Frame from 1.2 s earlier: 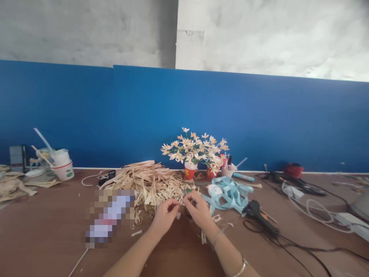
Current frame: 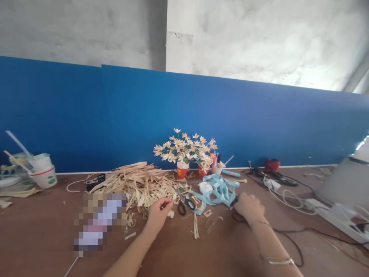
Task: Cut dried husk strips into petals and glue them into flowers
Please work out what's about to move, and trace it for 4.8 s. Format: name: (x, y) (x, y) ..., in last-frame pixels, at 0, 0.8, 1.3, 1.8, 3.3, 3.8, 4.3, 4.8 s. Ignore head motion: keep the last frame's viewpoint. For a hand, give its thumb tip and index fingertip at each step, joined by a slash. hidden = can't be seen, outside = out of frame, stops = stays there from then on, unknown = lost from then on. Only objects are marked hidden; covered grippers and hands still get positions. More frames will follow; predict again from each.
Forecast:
black hot glue gun: (242, 206) (208, 196) (183, 207) (183, 208) (227, 197) (235, 202) (245, 208) (245, 208)
cut husk petal: (171, 214) (171, 214) (171, 214) (171, 214) (171, 214) (171, 214) (173, 213) (175, 200)
right hand: (237, 201)/(239, 198) (205, 198)/(205, 197) (188, 213)/(187, 211) (188, 215)/(186, 210) (227, 205)/(231, 200) (228, 202)/(226, 201) (176, 214)/(176, 214) (178, 199)/(178, 201)

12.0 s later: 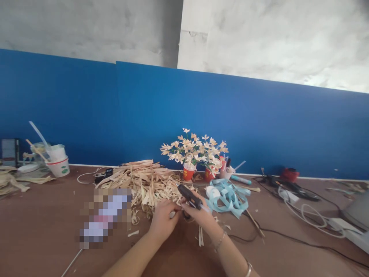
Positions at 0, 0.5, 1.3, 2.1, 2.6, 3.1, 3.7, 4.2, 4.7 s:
black hot glue gun: (190, 197) (192, 198) (195, 198) (185, 208) (184, 208) (184, 208) (187, 206) (245, 212) (255, 223)
small husk flower on a stem: (180, 204) (181, 205) (175, 203) (171, 198) stops
left hand: (178, 212)/(181, 213) (178, 211)/(182, 213) (175, 205)/(175, 208) (171, 199)/(171, 203) stops
right hand: (183, 204)/(183, 201) (185, 206)/(185, 205) (189, 201)/(189, 199) (188, 213)/(186, 210) (188, 213)/(187, 211) (188, 214)/(187, 211) (189, 211)/(189, 209) (244, 218)/(252, 217) (197, 209)/(193, 213)

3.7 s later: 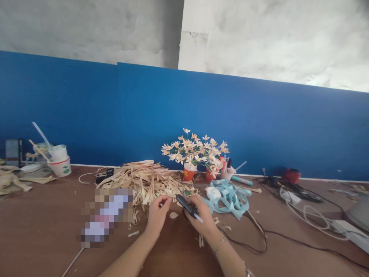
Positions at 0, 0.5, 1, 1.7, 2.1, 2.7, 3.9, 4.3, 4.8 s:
black hot glue gun: (187, 207) (246, 213) (256, 224) stops
small husk flower on a stem: (172, 198) (170, 198) (170, 197) (174, 201) (178, 202) stops
left hand: (171, 199)/(172, 201) (171, 198)/(171, 201) (170, 198)/(170, 200) (172, 201)/(173, 205) (175, 205)/(176, 208) stops
right hand: (189, 211)/(189, 210) (245, 219)/(254, 218) (198, 210)/(193, 214) (180, 204)/(181, 206) (182, 200)/(182, 203) (181, 200)/(182, 203) (182, 201)/(182, 202) (187, 196)/(186, 197) (185, 198)/(184, 199)

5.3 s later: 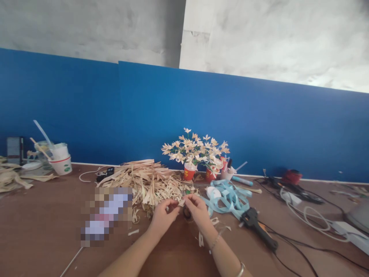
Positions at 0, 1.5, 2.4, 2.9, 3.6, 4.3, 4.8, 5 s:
left hand: (178, 208)/(178, 205) (175, 207)/(178, 212) (175, 207)/(178, 211) (175, 205)/(177, 209) (177, 207)/(178, 213) (176, 207)/(178, 214) stops
right hand: (184, 198)/(184, 202) (182, 206)/(179, 209) (184, 199)/(186, 206) (183, 204)/(185, 207) (182, 204)/(184, 208) (181, 204)/(183, 209) (180, 206)/(181, 216) (176, 210)/(181, 217)

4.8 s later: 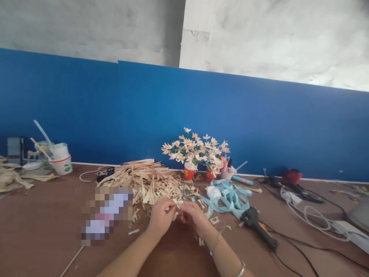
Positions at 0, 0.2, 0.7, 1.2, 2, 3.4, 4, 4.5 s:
black hot glue gun: (256, 224) (256, 224) (256, 224) (256, 224) (253, 220) (189, 213) stops
left hand: (175, 205)/(177, 214) (174, 206)/(176, 214) (175, 206)/(175, 214) (177, 205)/(178, 208) (179, 204)/(177, 207) (175, 200)/(173, 204) (176, 201)/(173, 208) (175, 202)/(172, 209)
right hand: (180, 206)/(181, 216) (177, 210)/(181, 216) (177, 209)/(182, 215) (184, 203)/(187, 208) (262, 231)/(260, 225) (191, 218)/(191, 216) stops

